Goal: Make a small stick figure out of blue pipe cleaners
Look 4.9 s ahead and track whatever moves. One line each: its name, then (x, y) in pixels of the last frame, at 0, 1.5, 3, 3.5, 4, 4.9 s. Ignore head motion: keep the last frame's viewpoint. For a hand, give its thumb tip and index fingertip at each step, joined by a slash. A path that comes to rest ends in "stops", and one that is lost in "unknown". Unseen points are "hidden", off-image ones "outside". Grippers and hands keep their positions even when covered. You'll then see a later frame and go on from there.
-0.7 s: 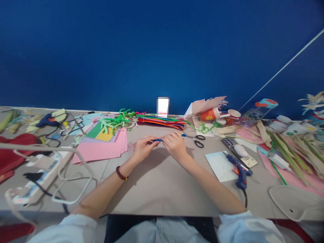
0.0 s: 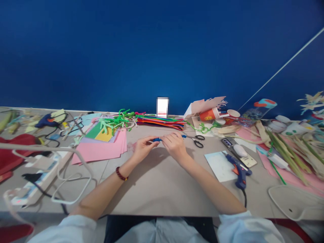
left hand: (159, 142)/(159, 138) (158, 141)/(159, 138) (157, 141)/(157, 137) (155, 138)/(155, 133) (156, 139)/(156, 137) (155, 139)/(155, 137)

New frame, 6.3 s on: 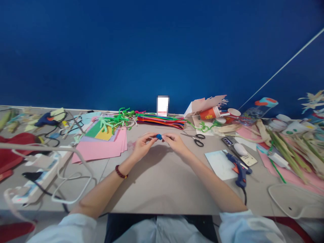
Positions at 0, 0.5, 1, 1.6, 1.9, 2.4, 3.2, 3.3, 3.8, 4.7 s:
left hand: (156, 139)/(158, 135) (156, 138)/(157, 138) (154, 140)/(155, 140) (155, 140)/(157, 136) (156, 139)/(156, 135) (156, 139)/(158, 136) (157, 139)/(157, 142) (157, 140)/(157, 141) (157, 139)/(158, 135) (157, 139)/(158, 135)
right hand: (162, 137)/(160, 140) (161, 137)/(160, 141) (159, 139)/(157, 138) (161, 140)/(158, 136) (161, 139)/(158, 136) (161, 140)/(159, 136) (162, 139)/(158, 137) (161, 139)/(159, 136) (162, 139)/(159, 130) (160, 138)/(162, 139)

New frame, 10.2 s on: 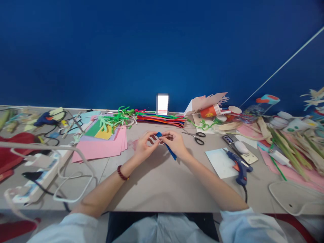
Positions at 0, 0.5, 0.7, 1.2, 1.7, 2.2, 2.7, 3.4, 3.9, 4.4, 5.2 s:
blue pipe cleaner bundle: (160, 136) (159, 136) (159, 138) (158, 139) (159, 135) (159, 137) (158, 138) (157, 138) (158, 137) (158, 137) (161, 143)
left hand: (159, 140)/(158, 134) (156, 138)/(156, 134) (154, 137)/(155, 132) (156, 138)/(159, 131) (159, 137)/(158, 138) (159, 138)/(158, 140) (158, 139)/(159, 140) (156, 138)/(158, 142) (157, 139)/(158, 143) (159, 139)/(160, 140) (162, 141)/(158, 150)
right hand: (160, 138)/(161, 136) (160, 137)/(159, 135) (160, 137)/(158, 134) (160, 137)/(160, 133) (163, 134)/(162, 131) (163, 135)/(161, 133) (161, 138)/(158, 135) (161, 139)/(157, 136) (161, 138)/(162, 137) (161, 139)/(162, 138) (167, 141)/(164, 145)

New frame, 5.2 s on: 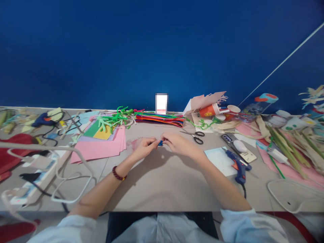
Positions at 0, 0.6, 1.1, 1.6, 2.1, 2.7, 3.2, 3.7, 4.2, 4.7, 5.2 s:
blue pipe cleaner bundle: (160, 143) (157, 140) (156, 138) (156, 136) (156, 136) (153, 141) (153, 137) (152, 136) (156, 135) (157, 137) (156, 141)
left hand: (161, 141)/(156, 150) (157, 140)/(154, 148) (156, 137)/(154, 144) (157, 138)/(159, 137) (158, 139)/(159, 142) (155, 135)/(154, 146) (154, 138)/(157, 139) (154, 138)/(158, 133) (155, 138)/(160, 134) (157, 137)/(157, 144) (154, 136)/(159, 140)
right hand: (166, 141)/(163, 145) (160, 141)/(159, 143) (159, 141)/(157, 138) (161, 135)/(158, 134) (160, 135)/(158, 135) (158, 138)/(155, 137) (157, 139)/(156, 139) (158, 140)/(156, 137) (160, 136)/(157, 135) (158, 138)/(157, 135) (158, 139)/(158, 135)

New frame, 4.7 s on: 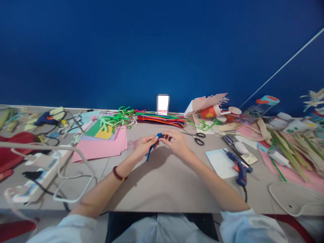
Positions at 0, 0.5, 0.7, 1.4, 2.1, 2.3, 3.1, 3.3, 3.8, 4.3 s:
blue pipe cleaner bundle: (158, 137) (157, 141) (158, 140) (159, 145) (159, 144) (158, 143) (156, 143) (156, 144) (158, 143) (159, 136)
left hand: (159, 137)/(158, 145) (156, 136)/(161, 141) (159, 139)/(158, 133) (160, 142)/(160, 137) (161, 140)/(160, 138) (160, 139)/(160, 135) (159, 137)/(157, 140) (159, 138)/(157, 140) (159, 138)/(159, 137) (160, 140)/(158, 135)
right hand: (160, 139)/(158, 136) (160, 139)/(159, 135) (161, 138)/(160, 134) (166, 133)/(162, 132) (163, 136)/(164, 138) (162, 136)/(162, 137) (161, 138)/(160, 138) (161, 138)/(159, 139) (164, 135)/(163, 136) (164, 135)/(163, 133)

